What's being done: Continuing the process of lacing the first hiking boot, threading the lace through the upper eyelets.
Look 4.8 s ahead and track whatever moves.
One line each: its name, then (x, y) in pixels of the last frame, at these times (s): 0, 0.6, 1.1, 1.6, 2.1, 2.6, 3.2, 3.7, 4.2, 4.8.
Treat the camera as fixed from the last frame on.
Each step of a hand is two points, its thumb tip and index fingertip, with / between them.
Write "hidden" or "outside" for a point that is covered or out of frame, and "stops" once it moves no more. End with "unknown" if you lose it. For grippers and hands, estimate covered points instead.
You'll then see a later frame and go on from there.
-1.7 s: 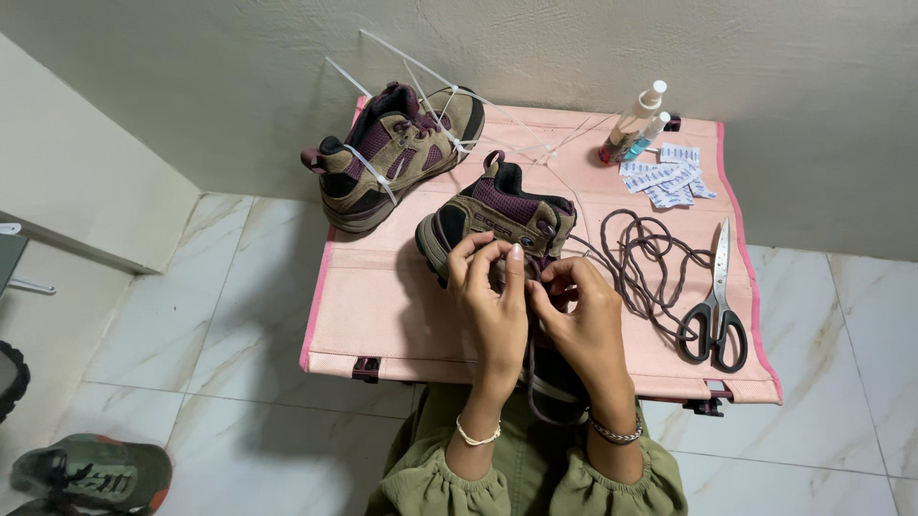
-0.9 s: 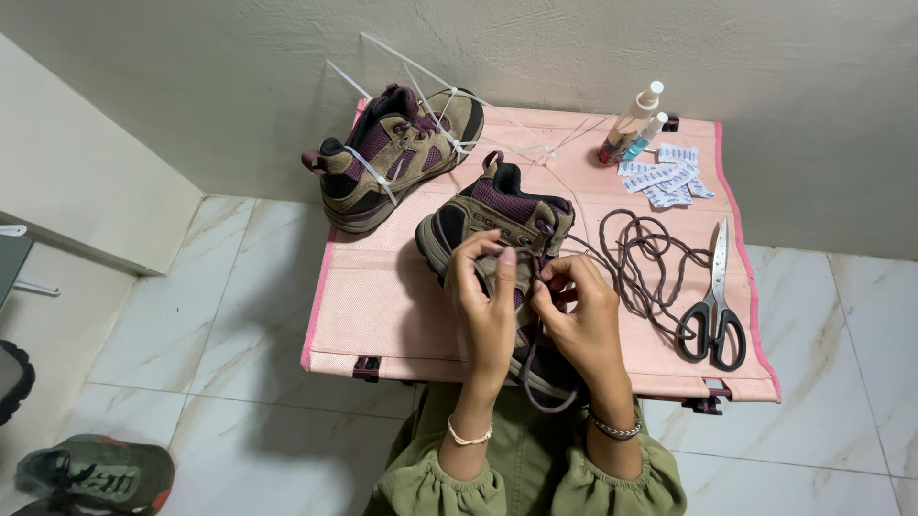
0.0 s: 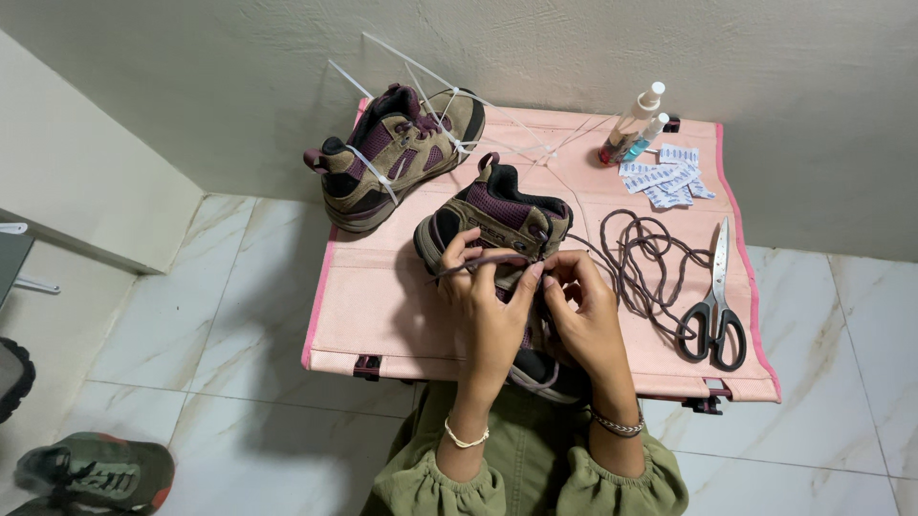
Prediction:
dark purple boot lace: (514, 264) (510, 270) (495, 258) (523, 265) (522, 265) (495, 259) (509, 266) (501, 271) (487, 267) (500, 276)
left hand: (541, 266)/(515, 263) (516, 266)/(513, 255) (436, 255)/(444, 256) (539, 267)/(521, 267) (540, 257)/(525, 257) (501, 249)/(478, 243) (524, 260)/(517, 271) (539, 264)/(507, 275) (475, 250)/(485, 263) (512, 263)/(511, 268)
right hand: (548, 279)/(544, 264) (553, 274)/(546, 264) (560, 273)/(548, 260) (553, 279)/(549, 260) (545, 291)/(565, 257) (543, 292)/(560, 257) (538, 290)/(558, 258) (536, 294)/(555, 261) (531, 294)/(547, 268) (536, 289)/(545, 248)

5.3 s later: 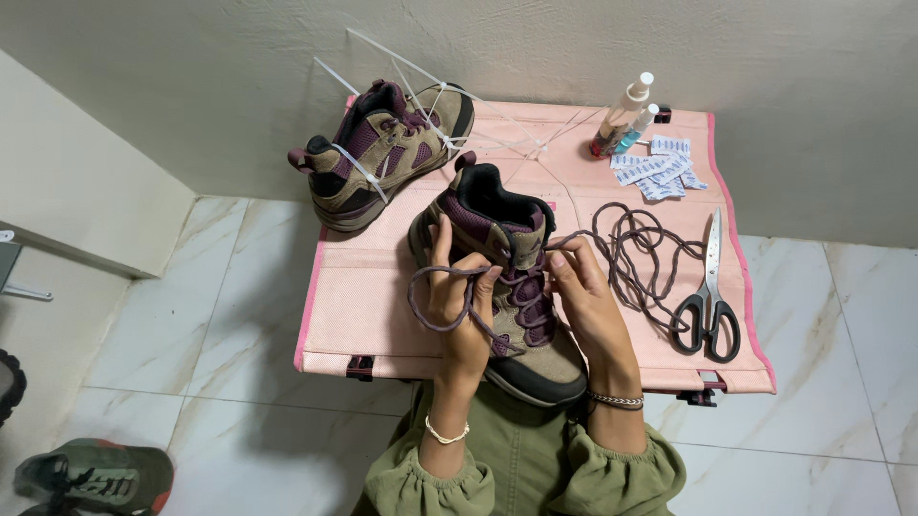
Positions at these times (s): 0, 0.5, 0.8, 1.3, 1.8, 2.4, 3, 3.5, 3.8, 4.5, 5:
dark purple boot lace: (502, 277) (518, 273) (516, 275) (507, 275) (505, 275) (504, 276) (507, 277) (510, 278) (509, 278) (518, 276) (527, 273)
left hand: (495, 263)/(492, 264) (486, 243)/(482, 237) (474, 247)/(472, 243) (471, 256)/(470, 250) (454, 253)/(455, 251) (477, 256)/(470, 249) (462, 252)/(460, 250) (446, 287)/(434, 280) (436, 304)/(430, 248) (502, 279)/(502, 259) (521, 285)/(521, 261)
right hand: (557, 258)/(549, 249) (575, 244)/(565, 250) (577, 243)/(565, 252) (555, 252)/(559, 246) (562, 243)/(562, 242) (549, 251)/(551, 247) (565, 250)/(566, 249) (550, 254)/(552, 248) (534, 270)/(544, 250) (531, 266)/(544, 250) (560, 265)/(546, 262)

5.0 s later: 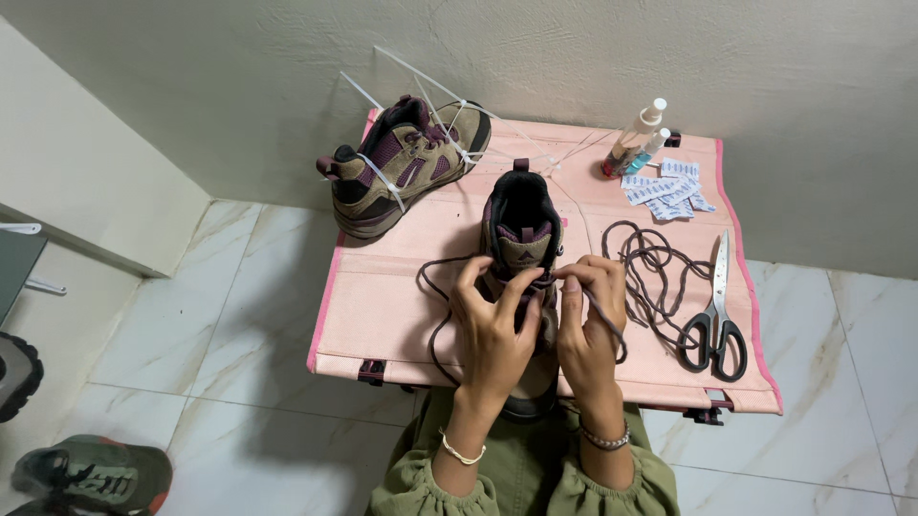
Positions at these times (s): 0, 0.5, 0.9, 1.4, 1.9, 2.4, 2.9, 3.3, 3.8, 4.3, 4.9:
dark purple boot lace: (542, 282) (530, 300) (509, 308) (532, 303) (521, 308) (514, 303) (536, 299) stops
left hand: (535, 294)/(536, 270) (522, 358)/(530, 314) (465, 317)/(478, 313) (519, 325)/(520, 291) (526, 323)/(528, 316) (522, 315)/(522, 315) (522, 258)/(459, 228) (529, 244)/(486, 230) (519, 247)/(483, 231) (507, 234)/(487, 228) (512, 251)/(484, 248)
right hand: (575, 276)/(561, 273) (486, 351)/(485, 345) (505, 342)/(488, 320) (551, 309)/(533, 328) (530, 319)/(520, 317) (526, 309)/(520, 303) (577, 267)/(577, 259) (552, 267)/(564, 256) (539, 268)/(558, 260) (527, 243)/(564, 244) (534, 255)/(564, 247)

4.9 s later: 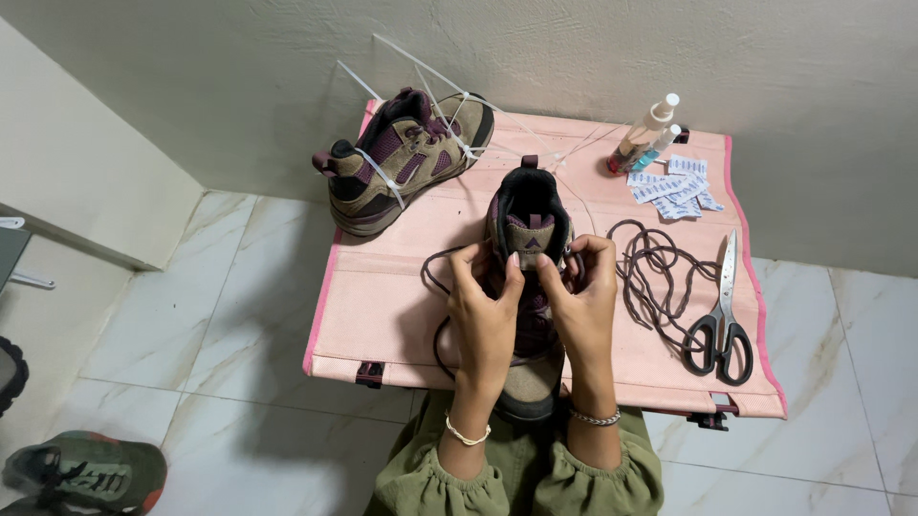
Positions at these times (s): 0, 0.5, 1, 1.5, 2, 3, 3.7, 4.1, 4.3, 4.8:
tan and purple hiking boot: (528, 287) (519, 289) (515, 290) (519, 291) (522, 292) (528, 287) (518, 286) (513, 286) stops
dark purple boot lace: (535, 304) (519, 293) (503, 292) (507, 296) (518, 292) (528, 277) (515, 278) (506, 280) (503, 283) (499, 287)
left hand: (518, 255)/(488, 251) (486, 263)/(495, 281) (481, 262)/(490, 272) (495, 257)/(493, 263) (490, 268)/(491, 278) (507, 260)/(505, 265) (495, 260)/(494, 265) (491, 260)/(486, 265) (486, 261)/(483, 268) (489, 261)/(475, 257)
right hand: (540, 258)/(571, 250) (535, 275)/(538, 257) (516, 266)/(513, 262) (522, 263)/(519, 260) (541, 271)/(536, 275) (536, 251)/(532, 250) (519, 250)/(517, 252) (510, 250)/(508, 252) (508, 250)/(509, 251) (502, 255)/(499, 249)

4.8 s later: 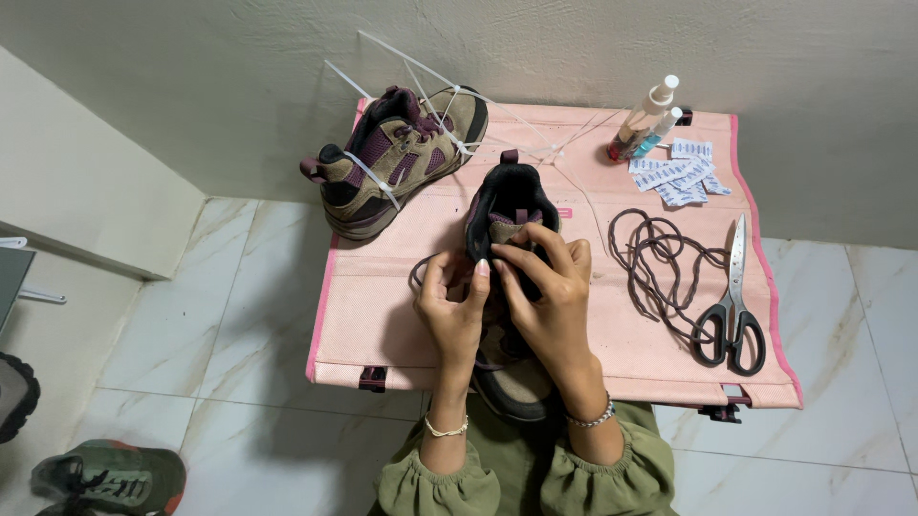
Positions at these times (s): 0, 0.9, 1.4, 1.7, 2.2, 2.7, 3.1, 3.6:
dark purple boot lace: (496, 290) (497, 303) (505, 301) (500, 302) (496, 298) (496, 294) (463, 281) (494, 287)
left hand: (486, 262)/(472, 258) (419, 261)/(430, 259) (463, 263)/(463, 249) (454, 258)/(460, 275) (371, 273)/(389, 289) (467, 266)/(463, 262) (392, 272)/(389, 270) (462, 266)/(463, 260)
right hand: (497, 258)/(493, 252) (546, 268)/(529, 224) (573, 261)/(570, 239) (536, 255)/(554, 218) (547, 254)/(567, 220) stops

